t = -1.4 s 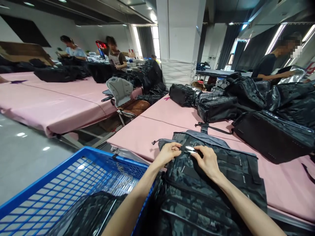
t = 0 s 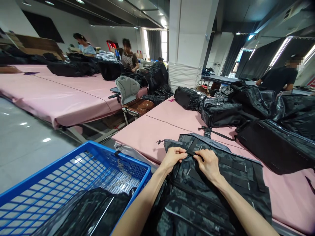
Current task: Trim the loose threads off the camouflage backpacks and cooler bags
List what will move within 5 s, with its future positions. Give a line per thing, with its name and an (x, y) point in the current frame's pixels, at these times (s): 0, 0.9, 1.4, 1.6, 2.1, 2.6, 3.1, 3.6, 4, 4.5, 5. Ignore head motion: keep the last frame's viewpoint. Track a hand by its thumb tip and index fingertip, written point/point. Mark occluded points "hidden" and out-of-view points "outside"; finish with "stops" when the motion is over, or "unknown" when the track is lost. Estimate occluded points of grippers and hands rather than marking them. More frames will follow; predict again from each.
small black thread snips: (192, 153) (198, 154) (214, 146) (215, 147) (218, 147) (215, 150) (200, 156) (195, 151) (197, 152) stops
left hand: (189, 155)/(187, 154) (189, 157)/(188, 154) (189, 155)/(188, 153) (195, 147)/(196, 143) (204, 153)/(202, 159) (188, 156)/(190, 151) (190, 155)/(190, 154) stops
right hand: (195, 156)/(194, 156) (203, 149)/(201, 145) (204, 147)/(202, 149) (207, 147)/(205, 148) (208, 148)/(207, 150) (207, 149)/(205, 151) (196, 155)/(193, 156) (194, 151)/(192, 152) (200, 155)/(200, 151) (202, 154)/(202, 152) (199, 155)/(199, 153)

